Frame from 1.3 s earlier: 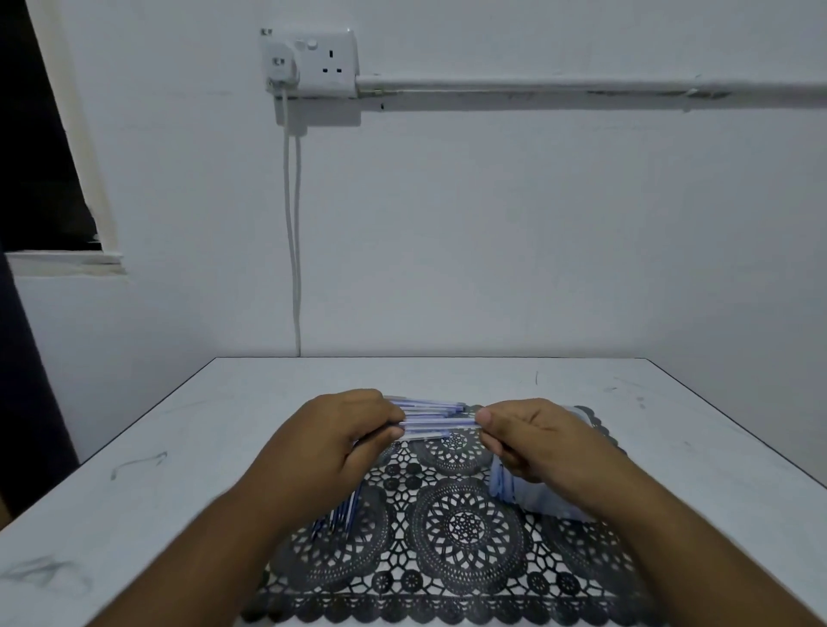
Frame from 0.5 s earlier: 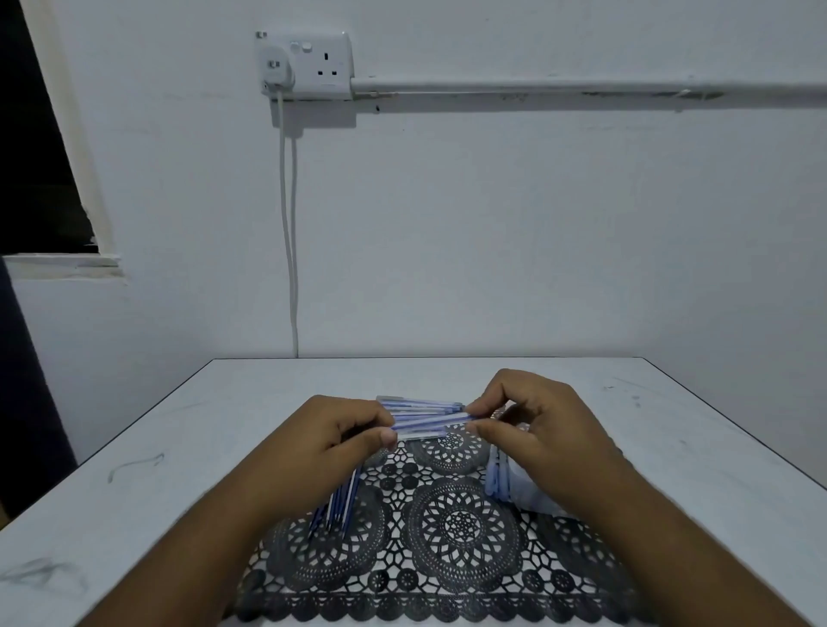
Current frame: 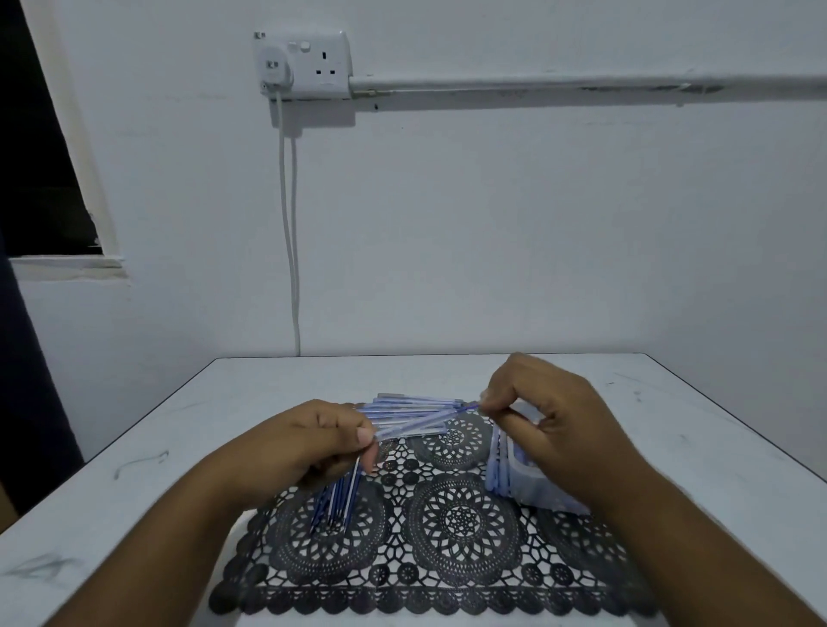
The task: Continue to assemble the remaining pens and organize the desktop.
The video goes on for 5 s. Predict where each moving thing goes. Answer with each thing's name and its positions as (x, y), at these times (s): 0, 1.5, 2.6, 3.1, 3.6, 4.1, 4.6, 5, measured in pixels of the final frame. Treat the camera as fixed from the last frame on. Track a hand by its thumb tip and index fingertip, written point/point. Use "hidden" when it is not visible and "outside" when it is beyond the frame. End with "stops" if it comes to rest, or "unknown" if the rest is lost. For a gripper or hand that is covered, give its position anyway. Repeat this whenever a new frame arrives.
clear pen barrel with blue end: (403, 427) (437, 530) (437, 530) (437, 530) (453, 532) (451, 530) (445, 491) (429, 430)
blue ink refill: (426, 419) (448, 380) (360, 429) (355, 475) hidden hidden hidden hidden
blue ink refill: hidden hidden hidden hidden hidden hidden (553, 411) (520, 358)
clear plastic box of pen parts: (543, 478) (543, 478) (543, 478) (543, 478) (543, 478) (588, 458) (557, 466) (557, 466)
left hand: (375, 429)/(367, 467) (453, 483)/(434, 470) (343, 445)/(340, 459) (346, 458)/(337, 470) (448, 524)/(436, 504) (446, 529)/(436, 510) (440, 491)/(428, 490) (426, 440)/(421, 452)
right hand: (489, 405)/(490, 412) (508, 374)/(506, 377) (539, 373)/(536, 379) (554, 389)/(532, 401) (540, 442)/(560, 441) (570, 443)/(587, 445) (545, 398)/(568, 417) (512, 361)/(511, 378)

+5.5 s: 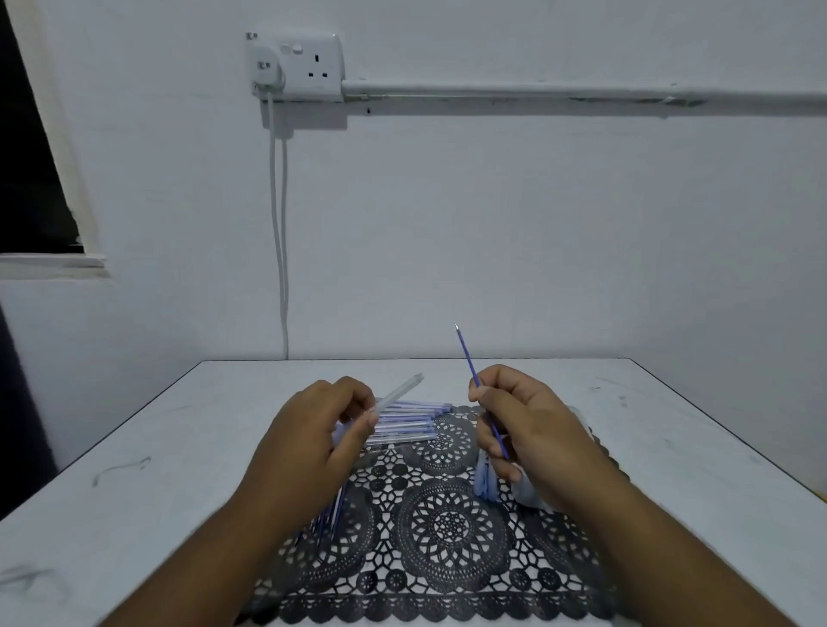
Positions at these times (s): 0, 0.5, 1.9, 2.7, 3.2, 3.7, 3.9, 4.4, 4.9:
clear pen barrel with blue end: (382, 403) (359, 385) (403, 438) (401, 428) (405, 427) (403, 423) (401, 426) (405, 430) (397, 446)
blue ink refill: (482, 392) (466, 383) (445, 435) (411, 424) (416, 426) (414, 422) (412, 426) (415, 429) (406, 446)
left hand: (376, 418)/(375, 421) (348, 397)/(349, 398) (391, 437)/(387, 436) (387, 434)/(388, 434) (393, 435)/(393, 440) (386, 429)/(382, 436) (388, 430)/(381, 436) (390, 428)/(389, 429) (396, 441)/(394, 439)
right hand: (476, 393)/(475, 405) (486, 388)/(479, 408) (450, 428)/(457, 439) (451, 417)/(447, 413) (454, 399)/(461, 443) (455, 413)/(463, 443) (450, 422)/(467, 449) (451, 421)/(478, 458) (498, 379)/(494, 414)

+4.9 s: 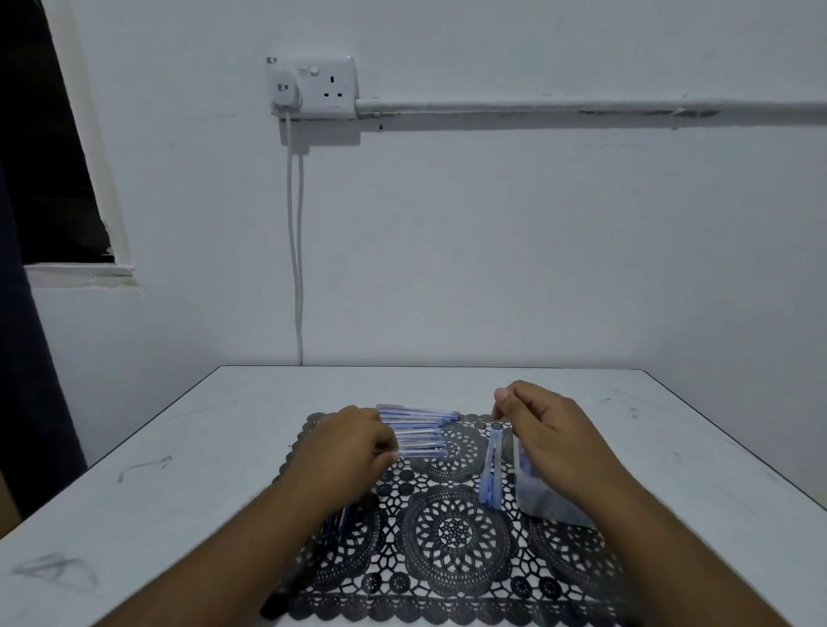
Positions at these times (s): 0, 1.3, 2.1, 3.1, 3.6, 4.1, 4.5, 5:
clear pen barrel with blue end: hidden (471, 439) (410, 426) (387, 419) (440, 539) stops
blue ink refill: hidden (473, 433) (421, 426) (465, 399) (464, 379) (446, 396) (420, 421) (360, 445)
left hand: (402, 447)/(401, 445) (473, 457)/(449, 471) (388, 424)/(396, 426) (366, 417)/(371, 440) (433, 529)/(430, 514) (442, 486)/(437, 471) (394, 425)/(395, 423) (349, 458)/(342, 470)
right hand: (501, 389)/(497, 423) (501, 404)/(506, 430) (465, 396)/(481, 469) (512, 383)/(504, 378) (516, 375)/(510, 380) (496, 392)/(491, 397) (454, 417)/(451, 420) (524, 404)/(498, 411)

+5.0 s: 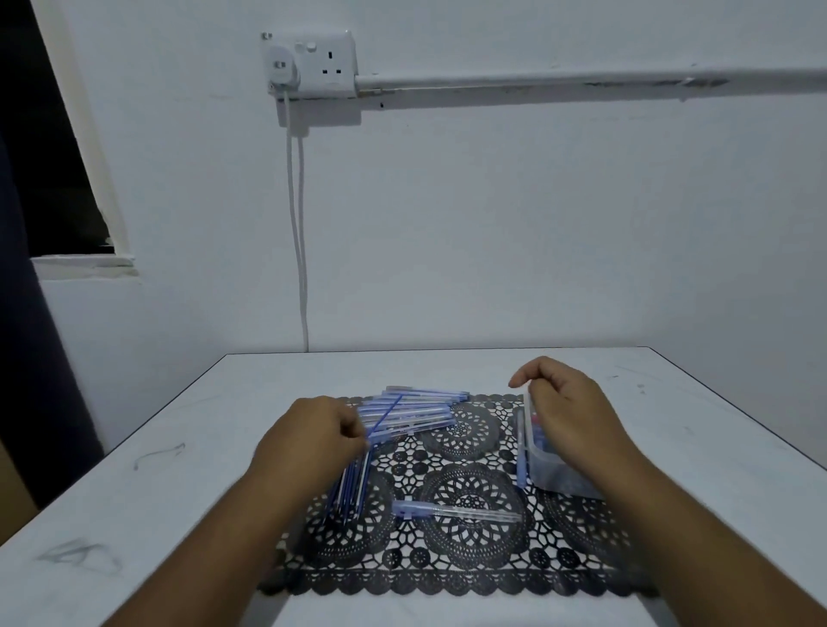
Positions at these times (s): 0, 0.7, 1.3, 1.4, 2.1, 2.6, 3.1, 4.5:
clear pen barrel with blue end: (456, 513) (456, 513) (457, 517) (457, 519) (461, 521) (460, 517) (453, 499) (396, 389)
blue ink refill: (375, 427) (340, 471) hidden hidden hidden hidden hidden hidden
left hand: (364, 439)/(358, 451) (328, 457)/(313, 468) (456, 525)/(453, 501) (455, 524)/(458, 500) (456, 518)/(458, 502) (454, 511)/(456, 502) (437, 498)/(439, 493) (385, 402)/(390, 400)
right hand: (538, 381)/(512, 389) (552, 424)/(562, 427) (541, 425)/(554, 429) (549, 424)/(560, 433) (554, 427)/(555, 422) (548, 441)/(555, 434) (542, 451)/(550, 427) (491, 384)/(485, 410)

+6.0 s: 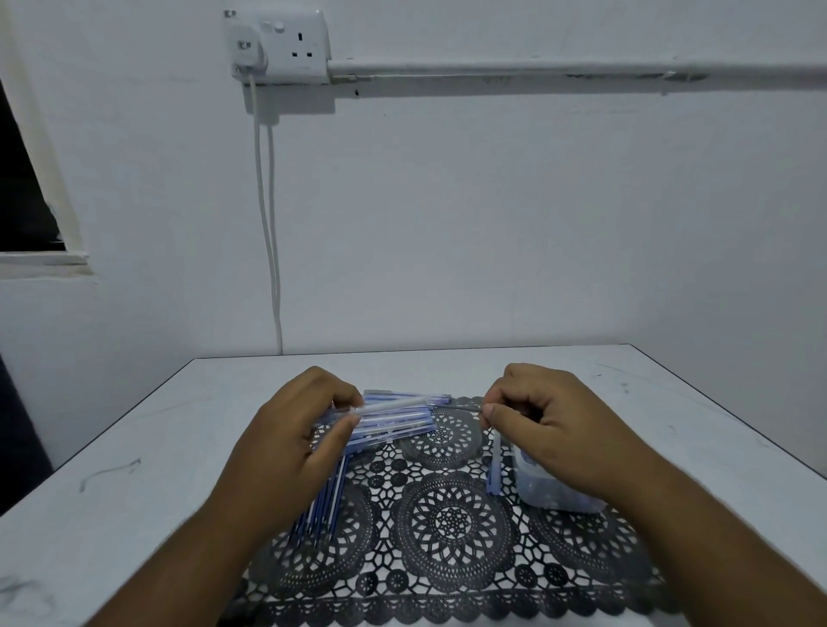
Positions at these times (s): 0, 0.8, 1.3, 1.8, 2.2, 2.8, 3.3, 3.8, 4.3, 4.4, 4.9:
clear pen barrel with blue end: (372, 410) (387, 425) (408, 433) (391, 418) (393, 422) (397, 423) (403, 428) (398, 424) (400, 420) (401, 422) (310, 422)
black ink refill: (472, 408) (455, 420) (426, 423) (411, 411) (413, 415) (415, 418) (419, 425) (415, 421) (416, 420) (417, 421) (320, 415)
left hand: (355, 414)/(362, 414) (371, 426)/(379, 426) (395, 445)/(402, 446) (381, 427)/(387, 426) (383, 430)/(389, 429) (385, 432)/(392, 435) (389, 432)/(397, 436) (384, 427)/(389, 436) (387, 425)/(397, 422) (385, 422)/(389, 424) (305, 442)/(295, 457)
right hand: (486, 405)/(486, 429) (478, 416)/(477, 433) (505, 374)/(478, 369) (472, 389)/(465, 377) (463, 404)/(449, 390) (462, 397)/(465, 432) (467, 393)/(473, 449) (456, 408)/(468, 423) (458, 412)/(467, 436) (458, 411)/(473, 446) (475, 396)/(486, 427)

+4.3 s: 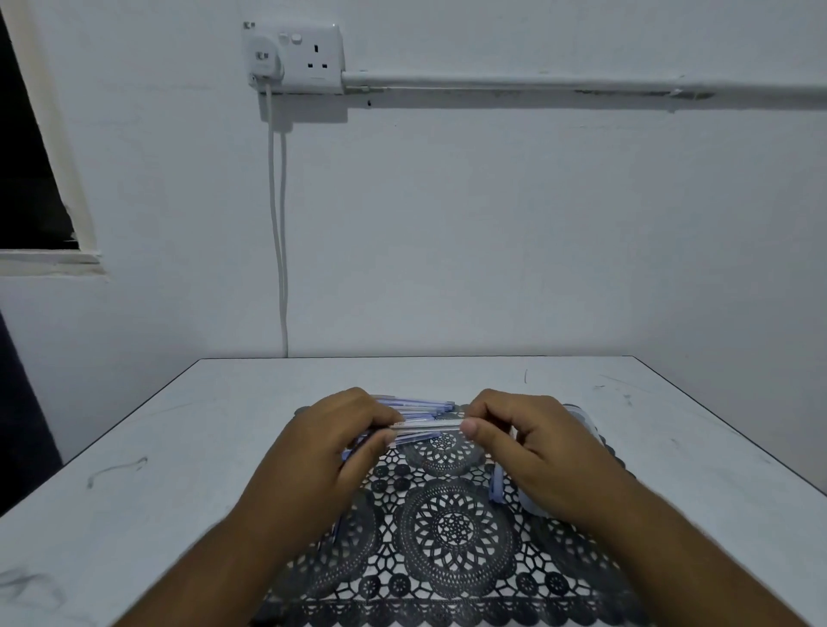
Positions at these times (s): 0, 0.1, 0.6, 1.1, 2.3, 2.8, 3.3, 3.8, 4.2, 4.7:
clear pen barrel with blue end: (411, 425) (412, 427) (319, 424) (289, 496) (407, 465) stops
clear pen barrel with blue end: (498, 481) (498, 481) (498, 481) (498, 481) (522, 457) (475, 418) (407, 442) (410, 452) (413, 444) (417, 463)
black ink refill: (423, 425) (423, 427) (327, 418) (296, 489) hidden hidden hidden hidden hidden hidden
black ink refill: hidden hidden hidden hidden hidden (452, 404) (422, 420) (423, 429) (425, 425) (518, 345)
left hand: (394, 430)/(404, 427) (392, 427)/(396, 429) (311, 445)/(301, 459) (297, 462)/(279, 485) (511, 465)/(494, 464) (400, 414)/(400, 412) (379, 422)/(375, 422) (384, 423)/(364, 447) (380, 425)/(364, 447) (387, 446)/(373, 466)
right hand: (464, 419)/(472, 442) (464, 418)/(478, 453) (480, 404)/(491, 434) (491, 406)/(503, 429) (521, 390)/(527, 412) (510, 370)/(497, 413) (470, 393)/(481, 461) (453, 421)/(471, 452) (461, 426)/(477, 422) (575, 342)/(567, 337)

